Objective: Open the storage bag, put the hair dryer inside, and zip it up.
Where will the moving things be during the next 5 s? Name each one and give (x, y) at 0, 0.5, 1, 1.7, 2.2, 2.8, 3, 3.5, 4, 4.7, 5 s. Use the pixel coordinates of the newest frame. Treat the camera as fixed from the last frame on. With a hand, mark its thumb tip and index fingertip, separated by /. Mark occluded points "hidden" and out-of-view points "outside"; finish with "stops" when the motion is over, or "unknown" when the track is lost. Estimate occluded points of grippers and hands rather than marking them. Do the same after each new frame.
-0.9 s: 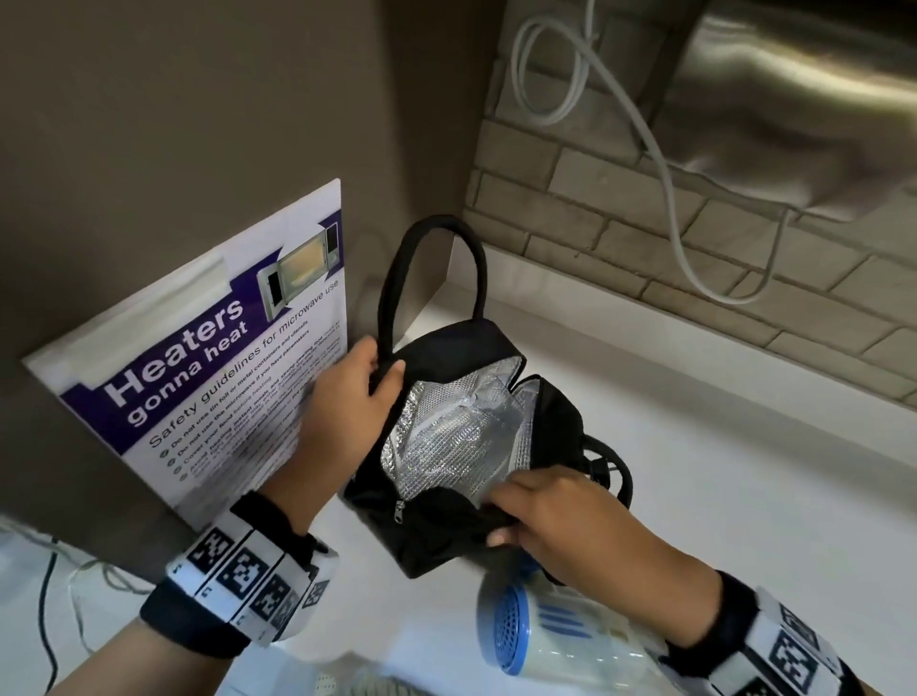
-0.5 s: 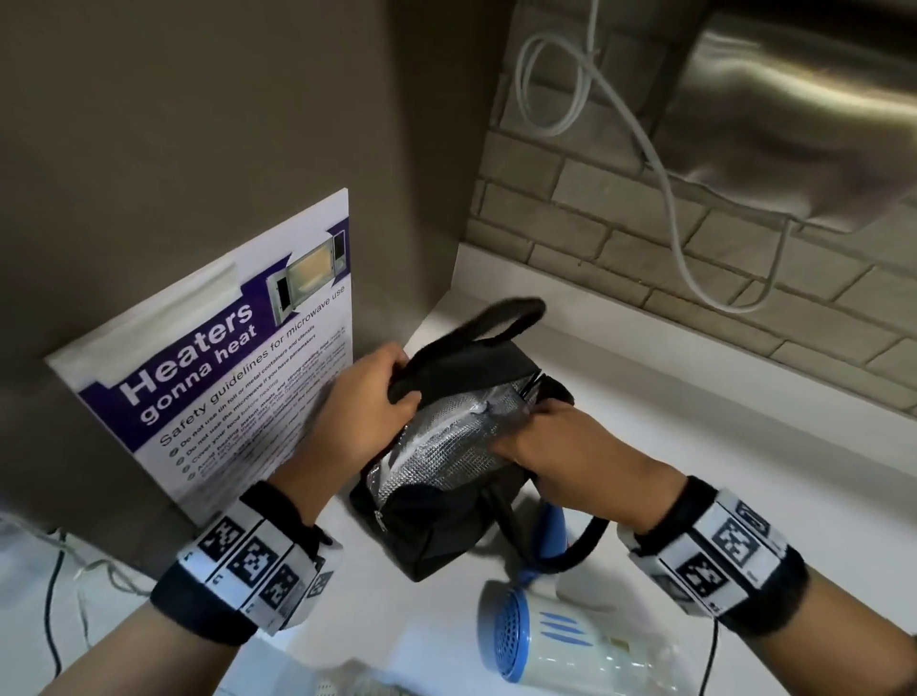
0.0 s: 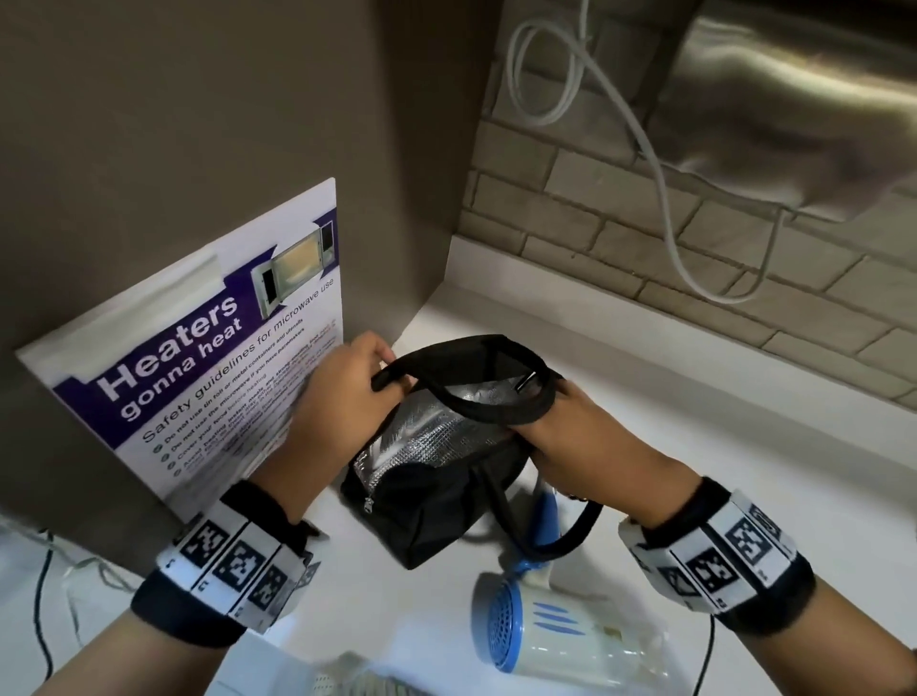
black insulated storage bag: (437, 456) (445, 451) (456, 455) (477, 451) (477, 451) (477, 451) (477, 451) (477, 451) (477, 451) (435, 456) (423, 459)
white and blue hair dryer: (562, 620) (562, 620) (562, 620) (562, 620) (595, 632) (708, 612) (746, 578) (684, 561) (577, 394) (524, 440) (542, 365)
left hand: (409, 376)/(392, 364) (434, 355)/(427, 371) (412, 334)/(408, 372) (601, 448)/(580, 453) (582, 694)/(568, 609) (692, 694)/(697, 581) (763, 681)/(770, 531) (666, 655)/(728, 497) (536, 459)/(547, 360) (432, 381)/(418, 389) (422, 377)/(410, 387)
right hand: (543, 445)/(493, 423) (531, 446)/(495, 426) (537, 442)/(504, 419) (641, 446)/(623, 436) (583, 493)/(560, 473) (698, 464)/(671, 460) (719, 480)/(695, 458) (601, 449)/(621, 385) (649, 367)/(648, 353) (633, 417)/(594, 408) (636, 351)/(615, 325)

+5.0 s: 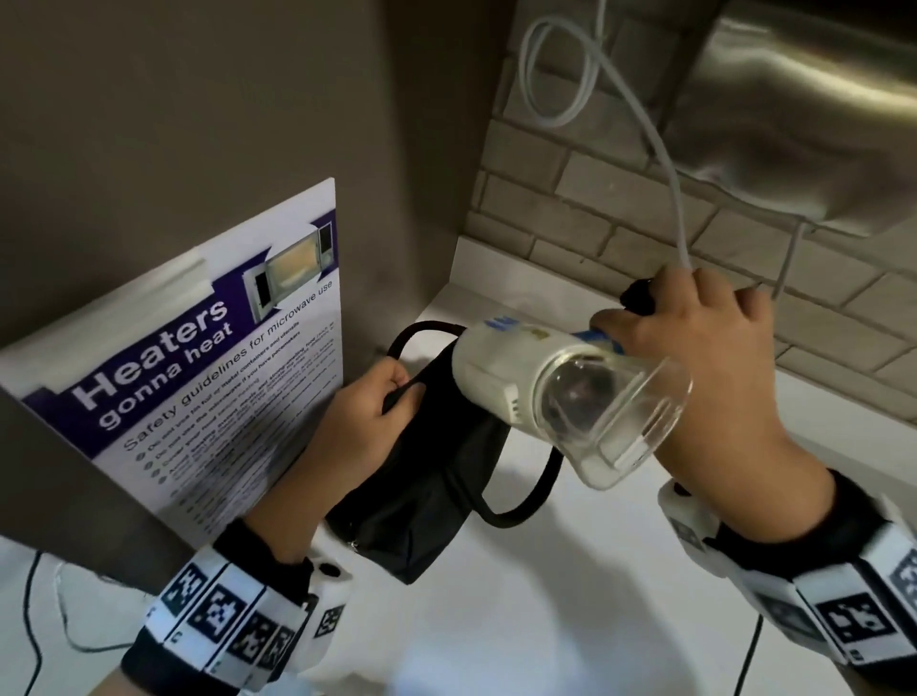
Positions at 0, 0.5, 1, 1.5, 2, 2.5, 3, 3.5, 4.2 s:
black insulated storage bag: (418, 471) (438, 467) (449, 483) (456, 466) (440, 466) (449, 474) (451, 457) (444, 439) (452, 438)
white and blue hair dryer: (545, 380) (471, 476) (433, 497) (423, 507) (418, 484) (432, 467) hidden hidden hidden
left hand: (420, 385)/(408, 394) (430, 380)/(423, 397) (431, 379)/(425, 395) (436, 378)/(432, 392) (426, 383)/(415, 387) (409, 491)/(429, 424) (435, 394)/(429, 394) (418, 419)/(400, 409) (375, 431)/(374, 464)
right hand: (644, 368)/(623, 339) (563, 451)/(536, 443) (464, 431)/(474, 445) (452, 439)/(455, 441) (450, 437)/(444, 434) (471, 441)/(481, 449) (496, 395)/(496, 399) (487, 359)/(477, 357) (483, 366)/(472, 354)

